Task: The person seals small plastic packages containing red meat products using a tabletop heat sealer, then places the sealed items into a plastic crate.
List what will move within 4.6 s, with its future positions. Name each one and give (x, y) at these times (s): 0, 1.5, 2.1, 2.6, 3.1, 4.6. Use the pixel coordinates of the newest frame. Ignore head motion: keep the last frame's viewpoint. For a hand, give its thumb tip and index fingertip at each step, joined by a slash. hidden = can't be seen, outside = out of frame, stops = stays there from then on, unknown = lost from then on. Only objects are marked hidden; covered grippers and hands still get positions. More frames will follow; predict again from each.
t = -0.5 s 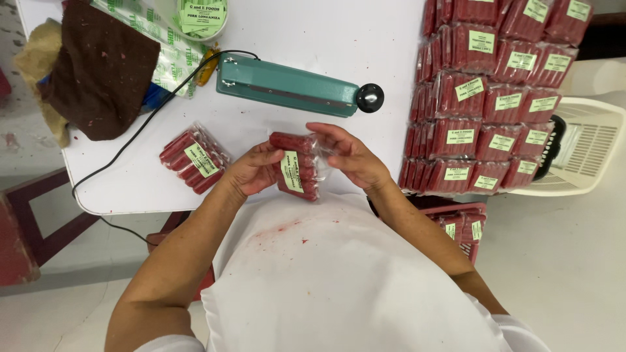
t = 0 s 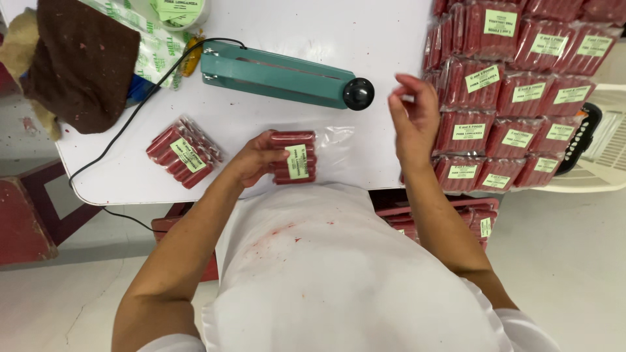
labeled pack of red sausages: (294, 157) (279, 108) (278, 108) (255, 165) (207, 194) outside
left hand: (289, 153)/(287, 138) (270, 111)/(268, 101) (272, 112)/(269, 100) (242, 168)/(243, 145) (193, 187)/(195, 170) (296, 145)/(299, 124)
right hand: (381, 98)/(392, 76) (341, 65)/(329, 64) (339, 67)/(328, 66) (275, 151)/(265, 117) (266, 220)/(249, 190) (518, 25)/outside

